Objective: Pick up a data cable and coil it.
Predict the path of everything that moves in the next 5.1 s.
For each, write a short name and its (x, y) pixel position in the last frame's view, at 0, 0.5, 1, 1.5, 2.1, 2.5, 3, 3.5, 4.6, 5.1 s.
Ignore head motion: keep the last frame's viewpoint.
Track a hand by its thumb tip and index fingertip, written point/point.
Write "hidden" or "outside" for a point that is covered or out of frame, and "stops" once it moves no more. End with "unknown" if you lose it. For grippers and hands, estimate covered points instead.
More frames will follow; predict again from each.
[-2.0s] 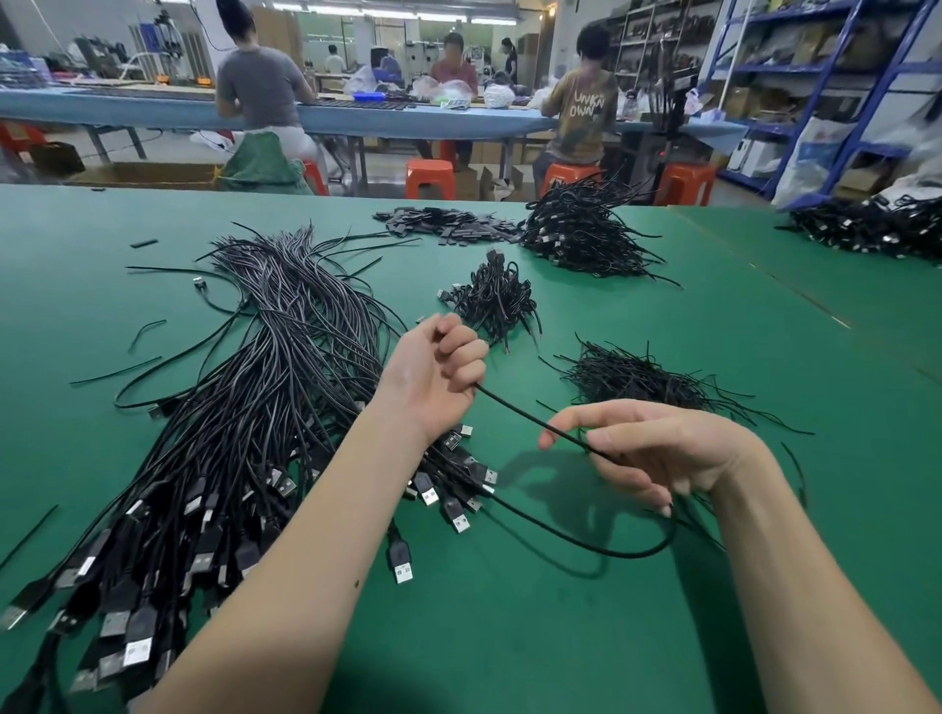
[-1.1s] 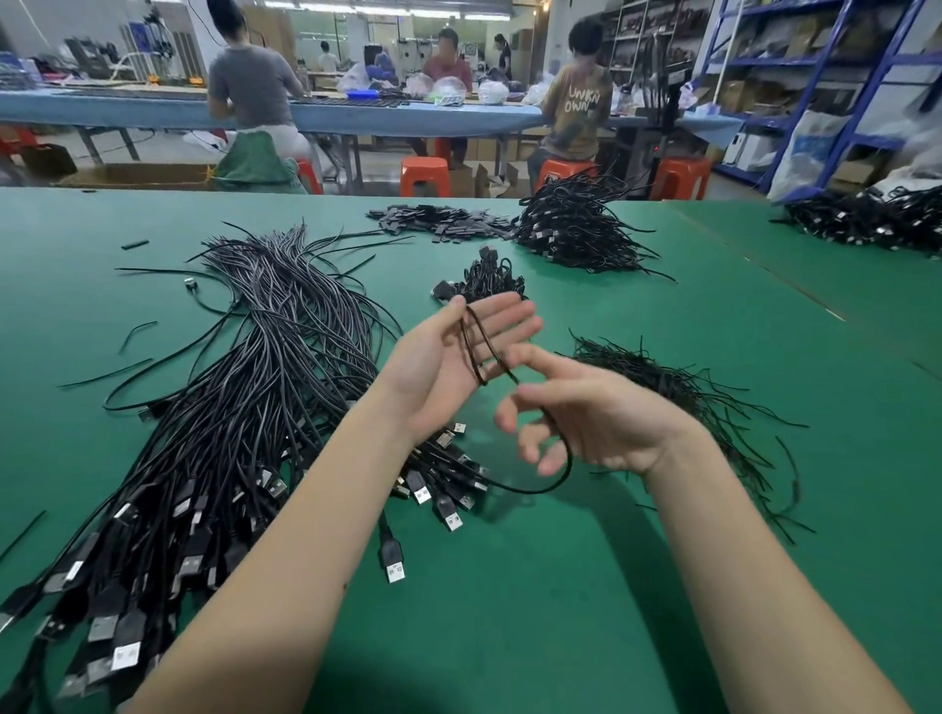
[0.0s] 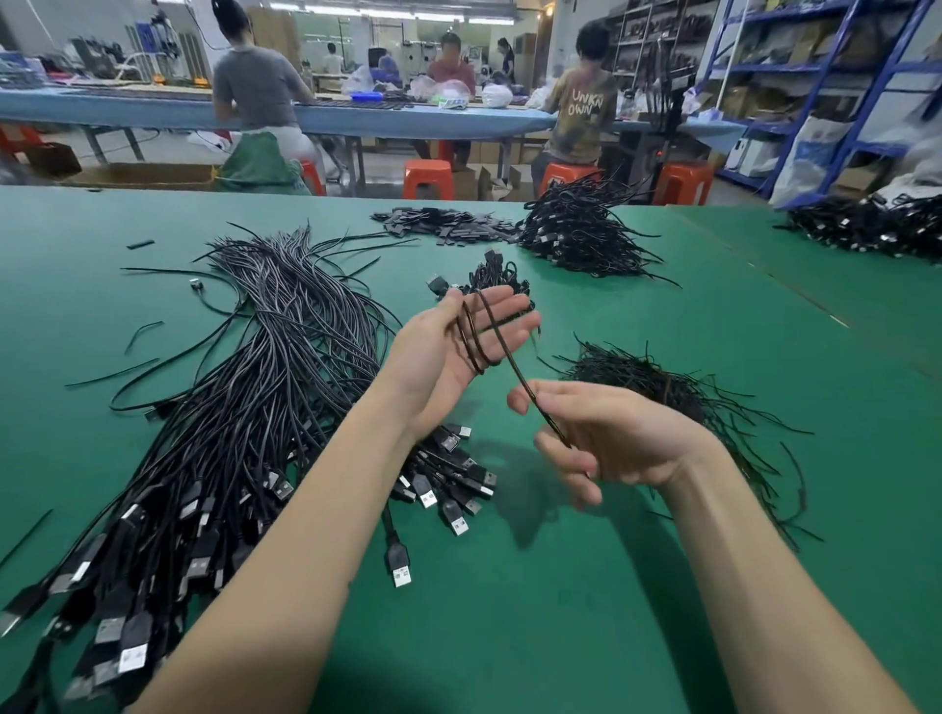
black USB data cable: (483, 336) (501, 395) (497, 371) (511, 373) (513, 368) (516, 363) (534, 361) (497, 357) (507, 364) (496, 363)
black twist tie: hidden hidden hidden hidden hidden hidden hidden (554, 411) (508, 356) (515, 365)
left hand: (455, 290)/(514, 297) (520, 348)/(552, 391) (490, 331)/(535, 349) (501, 328)/(495, 354) (499, 323)/(501, 358) (507, 344)/(524, 352) (535, 363)/(540, 378) (486, 350)/(485, 358) (499, 349)/(500, 363) (487, 344)/(483, 362)
right hand: (525, 403)/(518, 417) (564, 384)/(570, 362) (511, 393)/(495, 393) (532, 351)/(528, 356) (530, 359)/(530, 353) (523, 348)/(524, 342) (529, 334)/(535, 351) (571, 405)/(567, 407) (515, 362)/(516, 365) (519, 368)/(518, 379)

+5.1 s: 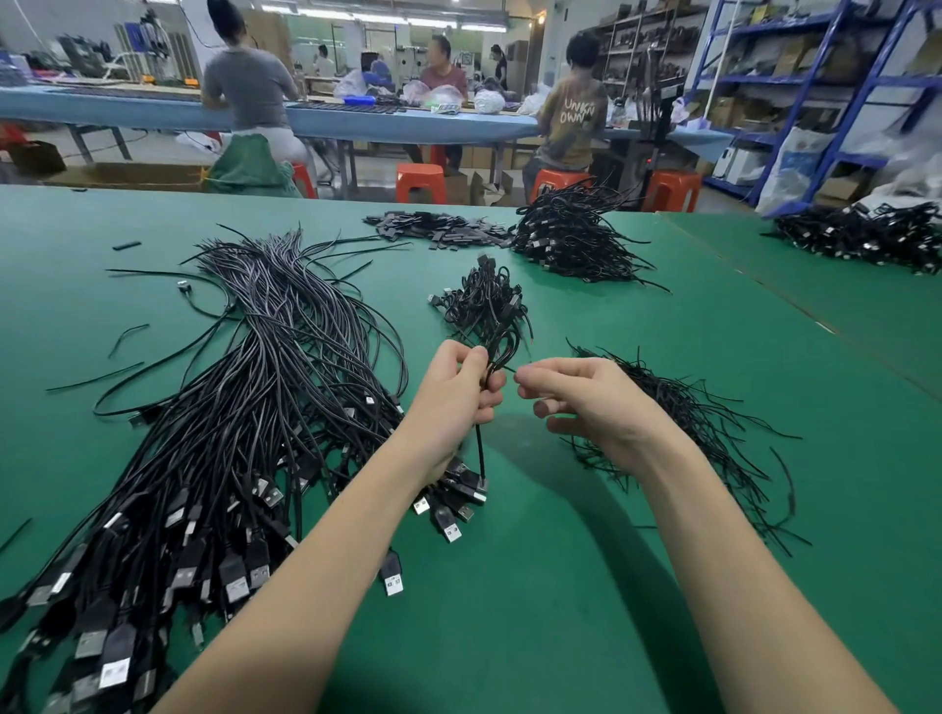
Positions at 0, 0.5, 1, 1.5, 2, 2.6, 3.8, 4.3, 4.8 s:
black USB data cable: (490, 368) (494, 369) (541, 401) (497, 373) (495, 374) (514, 341) (485, 360) (473, 353) (483, 358)
black twist tie: (509, 369) (513, 376) (531, 358) (511, 357) (506, 355) (522, 341) (501, 350) (485, 342) (499, 354)
left hand: (481, 349)/(477, 366) (492, 347)/(484, 364) (542, 384)/(527, 395) (507, 369)/(498, 377) (508, 368)/(499, 366) (516, 344)/(502, 317) (492, 345)/(495, 334) (477, 341)/(478, 326) (492, 346)/(493, 329)
right hand: (513, 373)/(512, 384) (518, 394)/(516, 369) (540, 367)/(520, 335) (525, 366)/(527, 342) (514, 357)/(513, 357) (519, 351)/(523, 340) (511, 357)/(511, 350) (487, 370)/(494, 341) (500, 363)/(506, 371)

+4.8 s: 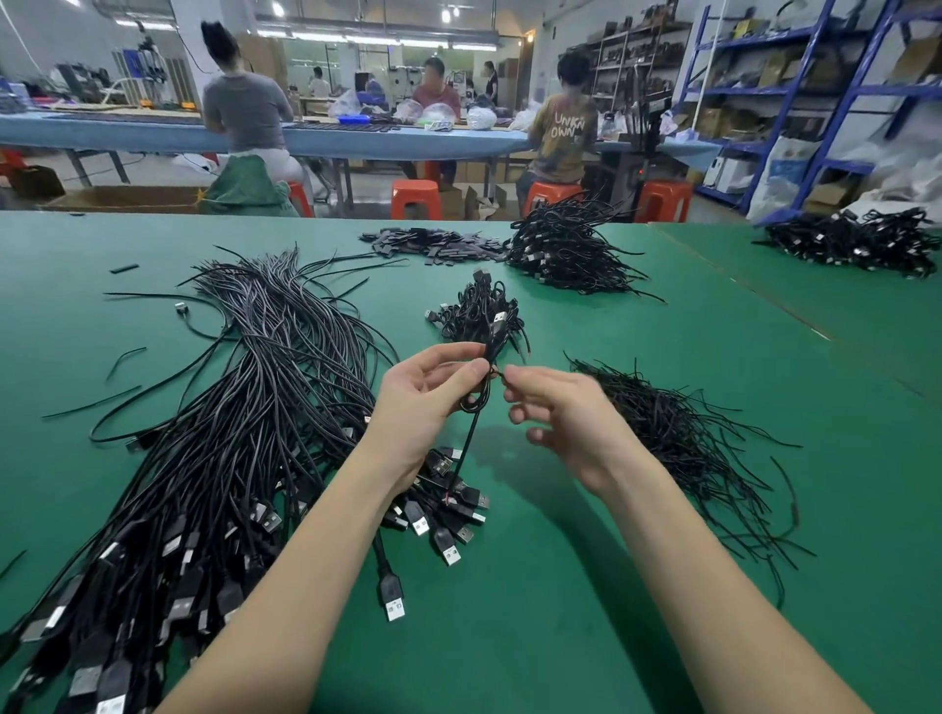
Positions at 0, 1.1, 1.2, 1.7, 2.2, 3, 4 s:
black USB data cable: (480, 375) (460, 357) (452, 336) (460, 312) hidden hidden hidden
black twist tie: (496, 371) (460, 353) hidden hidden hidden hidden hidden
black USB data cable: hidden hidden hidden hidden hidden (482, 407) (511, 408)
left hand: (489, 364)/(490, 347) (458, 346)/(457, 337) (443, 328)/(439, 321) (464, 326)/(467, 316) (483, 335)/(494, 343) (495, 391)/(488, 427) (420, 318)/(432, 310)
right hand: (497, 380)/(504, 388) (487, 395)/(480, 415) (480, 401)/(472, 431) (492, 402)/(482, 438) (497, 409)/(485, 437) (524, 393)/(520, 395) (533, 410)/(493, 423)

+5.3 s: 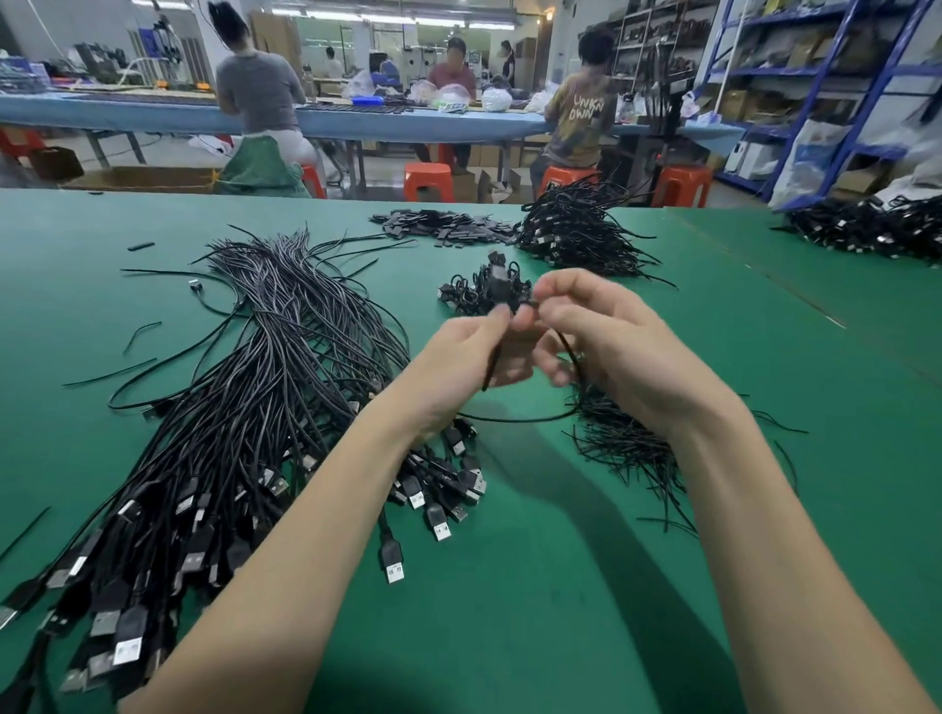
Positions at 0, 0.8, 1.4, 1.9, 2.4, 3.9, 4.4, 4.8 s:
black USB data cable: (530, 346) (501, 377) (468, 332) (496, 392) (481, 360) (516, 343) (511, 341) (543, 360)
left hand: (506, 309)/(543, 349) (509, 313)/(550, 363) (451, 281)/(510, 291) (521, 344)/(549, 390) (476, 313)/(521, 341) (510, 330)/(506, 355) (509, 351)/(514, 363) (537, 359)/(532, 356)
right hand: (540, 314)/(530, 303) (548, 349)/(546, 357) (503, 455)/(494, 446) (542, 371)/(554, 359) (494, 371)/(488, 378) (521, 336)/(508, 334) (512, 329)/(508, 324) (536, 332)/(542, 353)

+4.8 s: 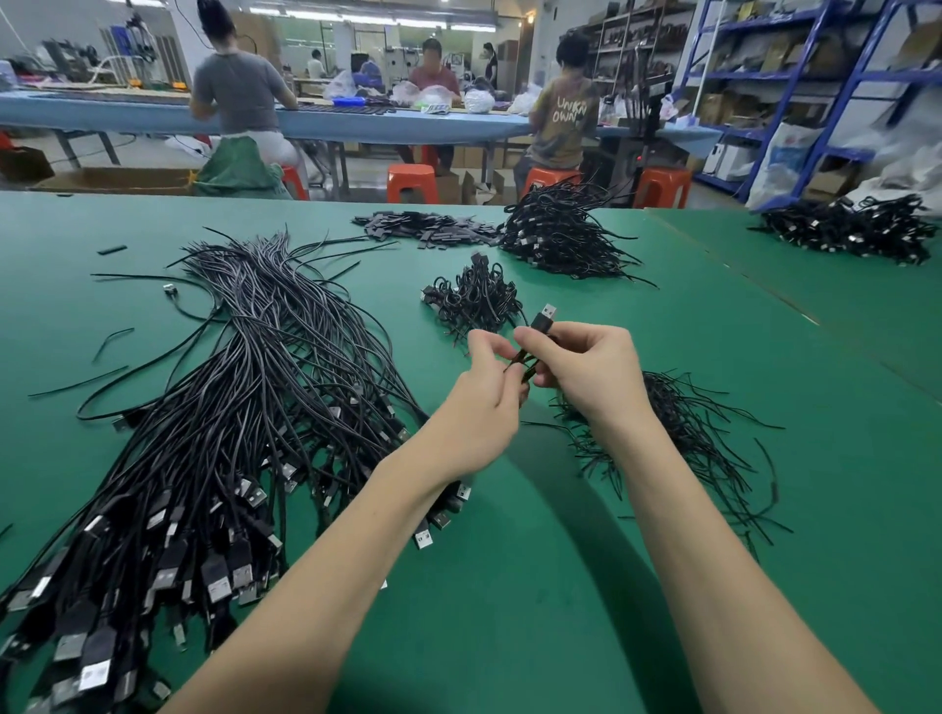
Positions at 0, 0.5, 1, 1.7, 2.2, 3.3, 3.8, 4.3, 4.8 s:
black USB data cable: (525, 362) (476, 370) (495, 359) (499, 354) (478, 353) (545, 384) (488, 371) (480, 363) (473, 354)
black twist tie: hidden (541, 423) (482, 346) (493, 344) (490, 356) (523, 345) (513, 344) (497, 340) (490, 335)
left hand: (520, 361)/(515, 359) (474, 353)/(470, 353) (488, 350)/(490, 357) (489, 339)/(487, 357) (463, 337)/(468, 356) (537, 380)/(524, 391) (511, 361)/(504, 360) (501, 353)/(499, 346) (486, 334)/(477, 328)
right hand: (519, 335)/(525, 355) (558, 420)/(559, 419) (500, 345)/(498, 350) (495, 344)/(509, 342) (489, 362)/(499, 361) (526, 364)/(529, 319) (518, 357)/(535, 334) (506, 338)/(502, 338) (494, 343)/(495, 340)

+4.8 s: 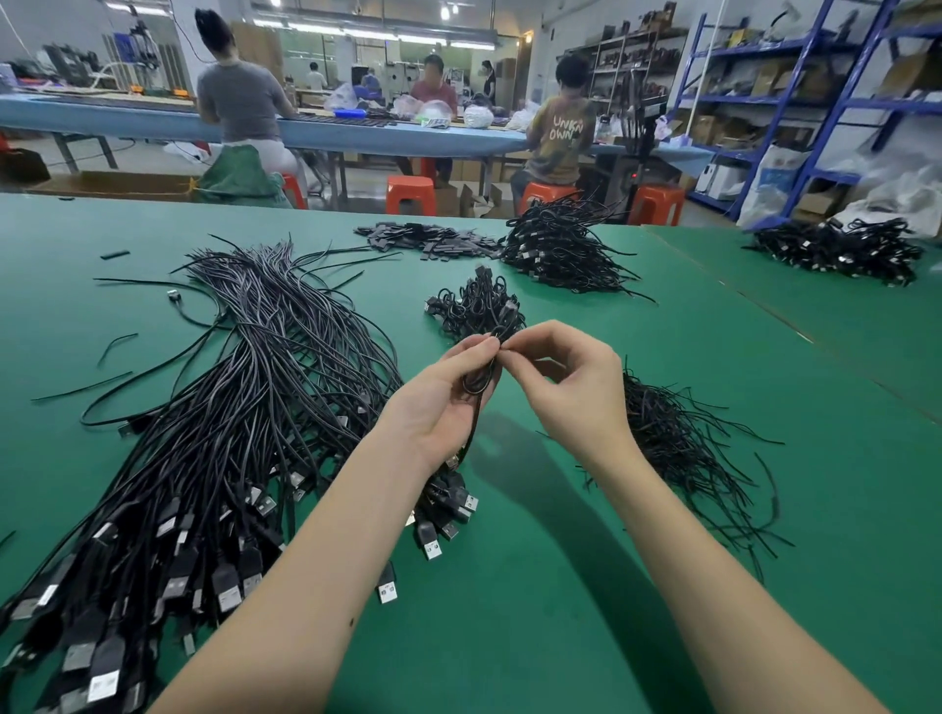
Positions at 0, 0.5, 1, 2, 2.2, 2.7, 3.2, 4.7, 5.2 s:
black USB data cable: (483, 365) (497, 366) (485, 364) (485, 372) (484, 368) (475, 374) (474, 374) (461, 301) (460, 310)
left hand: (496, 346)/(488, 340) (506, 362)/(495, 344) (504, 357)/(498, 353) (493, 362)/(481, 356) (495, 357)/(483, 351) (484, 360)/(477, 356) (483, 363)/(474, 359) (464, 302)/(459, 298) (462, 301)/(443, 290)
right hand: (504, 355)/(506, 352) (514, 366)/(511, 356) (508, 361)/(509, 351) (504, 366)/(508, 375) (498, 367)/(500, 370) (505, 370)/(507, 358) (508, 368)/(507, 375) (497, 389)/(479, 422) (494, 396)/(478, 429)

